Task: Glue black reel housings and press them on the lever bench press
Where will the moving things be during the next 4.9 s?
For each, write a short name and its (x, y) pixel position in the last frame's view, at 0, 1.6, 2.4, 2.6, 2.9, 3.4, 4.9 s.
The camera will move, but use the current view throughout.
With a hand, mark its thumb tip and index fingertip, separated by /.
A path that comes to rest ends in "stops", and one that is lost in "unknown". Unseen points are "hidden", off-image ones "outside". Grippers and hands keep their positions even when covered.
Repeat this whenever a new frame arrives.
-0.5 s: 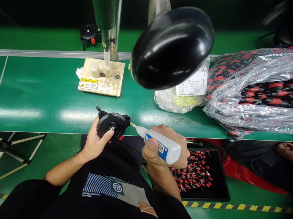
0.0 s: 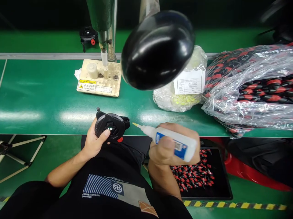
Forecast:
black reel housing with red knob: (111, 128) (99, 113) (102, 113) (101, 113) (102, 114) (106, 113) (83, 63)
white glue bottle with blue label: (172, 143) (166, 115) stops
press lever with black ball knob: (157, 50) (157, 50) (157, 50) (157, 50) (157, 50) (157, 50) (167, 86)
left hand: (108, 129)/(107, 119) (105, 115)/(114, 111) (107, 115)/(114, 111) (106, 118)/(112, 113) (106, 117)/(112, 113) (108, 116)/(111, 101) (92, 68)/(93, 55)

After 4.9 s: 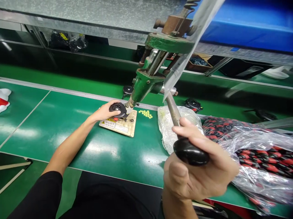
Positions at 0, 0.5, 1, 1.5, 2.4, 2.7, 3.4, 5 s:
black reel housing with red knob: (118, 110) (117, 110) (118, 109) (96, 98) (88, 83) stops
press lever with black ball knob: (191, 151) (173, 153) (176, 154) (195, 152) stops
left hand: (120, 112)/(120, 103) (120, 113)/(121, 103) (120, 112)/(121, 102) (95, 94)/(91, 92) (78, 96)/(76, 97) (96, 122)/(94, 119) (150, 172)/(146, 168) (151, 210)/(151, 209)
right hand: (165, 158)/(173, 136) (151, 151)/(163, 146) (147, 152)/(145, 151) (133, 168)/(130, 162) (137, 170)/(133, 166) (132, 168)/(132, 165) outside outside

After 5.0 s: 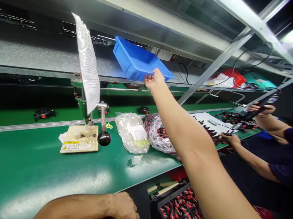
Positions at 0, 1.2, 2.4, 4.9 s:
blue plastic bin: (141, 62) (210, 150) (193, 152) (144, 75)
handful of small black caps: hidden (217, 198) (194, 163) hidden
left hand: outside (221, 206)/(204, 194) (204, 168)/(194, 167) unknown
right hand: (149, 68)/(151, 71) (259, 188)/(259, 207) (225, 175)/(227, 190) (113, 162)/(109, 164)

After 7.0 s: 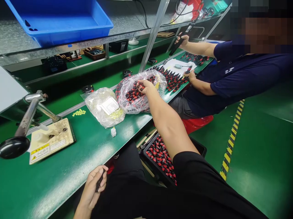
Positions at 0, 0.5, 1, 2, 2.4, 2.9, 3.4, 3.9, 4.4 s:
handful of small black caps: (99, 181) (99, 181) (97, 178) (159, 156) (164, 153) (157, 154) (158, 154) (158, 154) (156, 153)
handful of red and black plastic parts: (141, 87) hidden hidden (170, 168) (176, 168) (174, 169) (168, 166) (171, 162) (167, 161)
left hand: (103, 167)/(107, 169) (103, 168)/(107, 170) (102, 167)/(106, 168) (168, 155)/(163, 156) (174, 155)/(170, 156) (168, 156)/(164, 156) (172, 162)/(173, 162) (166, 148)/(163, 152) (163, 146)/(160, 152)

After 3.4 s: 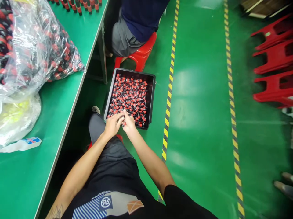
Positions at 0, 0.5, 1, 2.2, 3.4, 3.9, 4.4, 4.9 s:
handful of red and black plastic parts: (125, 121) (123, 118) (121, 120) (121, 120) (128, 121) (123, 121) (120, 120) (119, 128)
left hand: (124, 118)/(126, 115) (114, 107)/(116, 112) (111, 107)/(113, 114) (113, 109)/(119, 113) (111, 114)/(113, 116) (114, 114)/(115, 114) (113, 112)/(114, 113) (114, 113)/(116, 115)
right hand: (122, 107)/(122, 113) (118, 114)/(118, 117) (117, 118)/(116, 119) (118, 119)/(117, 119) (124, 110)/(126, 114) (118, 114)/(118, 114) (114, 118)/(115, 117) (114, 117)/(115, 123)

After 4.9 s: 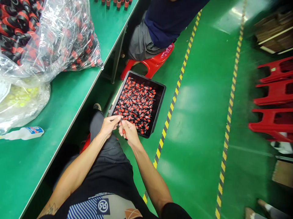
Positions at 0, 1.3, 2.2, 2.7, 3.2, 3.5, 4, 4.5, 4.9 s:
handful of small black caps: hidden (113, 127) (113, 125) (112, 127) (110, 129) (111, 127) (110, 126) (109, 132) (108, 137)
handful of red and black plastic parts: (124, 131) (131, 124) (120, 124) (122, 123) (132, 120) (128, 118) (117, 126) hidden hidden
left hand: (122, 116)/(122, 118) (118, 120)/(119, 120) (118, 117)/(119, 119) (119, 120)/(120, 122) (116, 120)/(116, 122) (116, 116)/(118, 119) (115, 115)/(117, 117) (120, 123)/(121, 127) (114, 129)/(116, 127)
right hand: (122, 120)/(120, 126) (129, 115)/(128, 114) (117, 125)/(119, 128) (125, 118)/(122, 124) (131, 114)/(133, 113) (127, 117)/(128, 115) (113, 128)/(115, 130) (116, 129)/(115, 132) (139, 103)/(128, 109)

